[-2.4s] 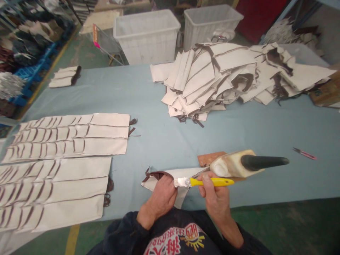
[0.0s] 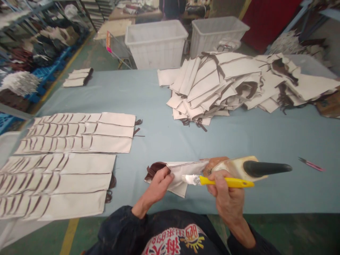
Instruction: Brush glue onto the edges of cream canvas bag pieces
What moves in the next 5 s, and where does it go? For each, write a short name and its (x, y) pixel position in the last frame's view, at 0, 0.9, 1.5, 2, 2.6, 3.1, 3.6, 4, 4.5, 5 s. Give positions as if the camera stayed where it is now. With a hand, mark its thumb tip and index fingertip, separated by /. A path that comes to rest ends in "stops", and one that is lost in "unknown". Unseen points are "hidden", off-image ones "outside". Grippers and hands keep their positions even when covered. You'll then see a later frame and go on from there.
yellow-handled glue brush: (215, 181) (202, 174) (187, 162) (193, 155) (192, 151) (201, 172) (206, 184) (198, 185) (188, 192) (211, 173)
cream canvas bag piece with brown lining: (178, 175) (183, 182) (182, 180) (182, 176) (180, 175) (178, 180) (178, 177) (178, 173) (177, 170) (177, 178)
left hand: (172, 174)/(174, 179) (173, 174)/(166, 173) (172, 173)/(167, 170) (169, 170)/(163, 169) (166, 177)/(167, 176) (168, 185)/(168, 190) (168, 186)/(171, 194) (167, 186)/(171, 192) (170, 183)/(173, 189) (173, 173)/(170, 174)
right hand: (216, 173)/(209, 182) (198, 169)/(194, 176) (184, 161)/(182, 166) (189, 154)/(184, 155) (189, 148)/(187, 149) (198, 167)/(193, 169) (200, 178)/(193, 183) (193, 184)/(187, 190) (187, 186)/(181, 194) (206, 167)/(199, 173)

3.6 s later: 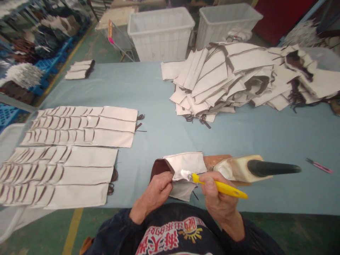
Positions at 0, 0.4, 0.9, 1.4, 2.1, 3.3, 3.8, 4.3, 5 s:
yellow-handled glue brush: (210, 183) (202, 184) (192, 190) (216, 172) (196, 175) (190, 158) (189, 160) (217, 170) (216, 183)
cream canvas bag piece with brown lining: (181, 174) (180, 171) (179, 167) (179, 176) (183, 186) (182, 181) (182, 179) (175, 166) (175, 175)
left hand: (170, 183)/(173, 191) (169, 182)/(173, 189) (172, 180)/(175, 185) (175, 170)/(173, 171) (172, 179)/(175, 177) (171, 173)/(173, 169) (177, 173)/(176, 173) (155, 152)/(161, 157) (157, 187)/(157, 186)
right hand: (204, 177)/(196, 181) (197, 183)/(190, 188) (190, 184)/(184, 192) (211, 166)/(204, 172) (191, 171)/(188, 177) (190, 157)/(185, 159) (189, 160)/(183, 162) (217, 165)/(210, 168) (217, 178)/(211, 180)

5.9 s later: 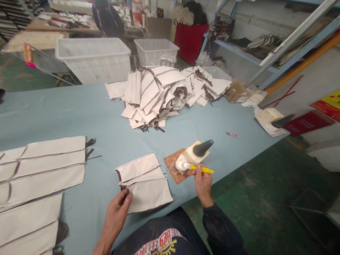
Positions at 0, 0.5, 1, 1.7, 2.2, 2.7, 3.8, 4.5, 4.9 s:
yellow-handled glue brush: (197, 168) (189, 166) (188, 172) (195, 172) (196, 183) (159, 184) (164, 183) (158, 190) (159, 181)
cream canvas bag piece with brown lining: (144, 184) (143, 187) (145, 186) (145, 185) (144, 184) (134, 187) (133, 190) (129, 191) (135, 204)
left hand: (133, 194)/(131, 193) (130, 201)/(129, 206) (138, 198)/(140, 199) (139, 197)/(141, 199) (135, 200)/(138, 203) (130, 210)/(132, 218) (128, 213)/(125, 226) (129, 213)/(130, 225) (123, 206)/(122, 206)
right hand: (198, 165)/(194, 171) (188, 164)/(186, 167) (186, 172)/(184, 170) (197, 170)/(194, 170) (198, 178)/(198, 181) (159, 175)/(159, 182) (163, 174)/(163, 182) (159, 178)/(159, 188) (162, 172)/(160, 180)

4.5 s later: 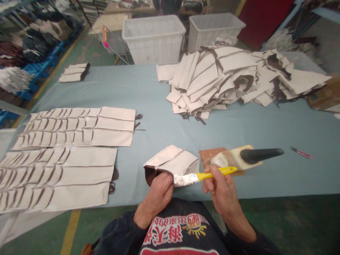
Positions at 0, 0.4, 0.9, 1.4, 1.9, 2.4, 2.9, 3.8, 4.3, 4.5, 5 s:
yellow-handled glue brush: (206, 175) (217, 167) (213, 171) (203, 177) (205, 169) (195, 160) (197, 145) (203, 175) (202, 172) (203, 174) (210, 171)
cream canvas bag piece with brown lining: (172, 164) (184, 178) (186, 187) (184, 190) (184, 190) (181, 189) (182, 171) (178, 169) stops
left hand: (170, 182)/(171, 191) (176, 174)/(170, 174) (172, 181)/(174, 180) (174, 184)/(177, 180) (173, 184)/(175, 182) (174, 182)/(176, 180) (170, 186)/(171, 189) (175, 182)/(177, 190) (171, 182)/(182, 182) (171, 183)/(176, 189) (174, 184)/(180, 190)
right hand: (211, 164)/(205, 173) (227, 160)/(216, 167) (217, 166)/(205, 171) (210, 174)/(199, 177) (212, 168)/(200, 170) (193, 162)/(187, 161) (196, 143)/(192, 145) (206, 164)/(200, 174) (205, 162)/(200, 173) (205, 162)/(201, 174) (213, 160)/(207, 171)

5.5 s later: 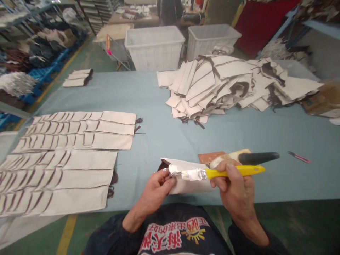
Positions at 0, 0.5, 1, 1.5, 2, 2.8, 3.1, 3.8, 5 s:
yellow-handled glue brush: (220, 173) (216, 173) (202, 177) (208, 183) (216, 204) (207, 176) (212, 168) (210, 159) (196, 145)
cream canvas bag piece with brown lining: (185, 177) (182, 180) (179, 179) (178, 175) (175, 170) (168, 165) (168, 164) (167, 164) (160, 162)
left hand: (178, 177)/(178, 182) (173, 175)/(180, 173) (171, 173)/(177, 168) (172, 172)/(176, 167) (165, 179)/(169, 186) (169, 189)/(175, 195) (170, 188)/(176, 192) (169, 187)/(175, 192) (150, 170)/(152, 168)
right hand: (229, 162)/(219, 173) (220, 170)/(207, 172) (201, 174)/(193, 179) (207, 181)/(200, 186) (219, 204)/(205, 206) (201, 169)/(196, 179) (207, 162)/(202, 172) (210, 147)/(208, 160) (196, 130)/(195, 143)

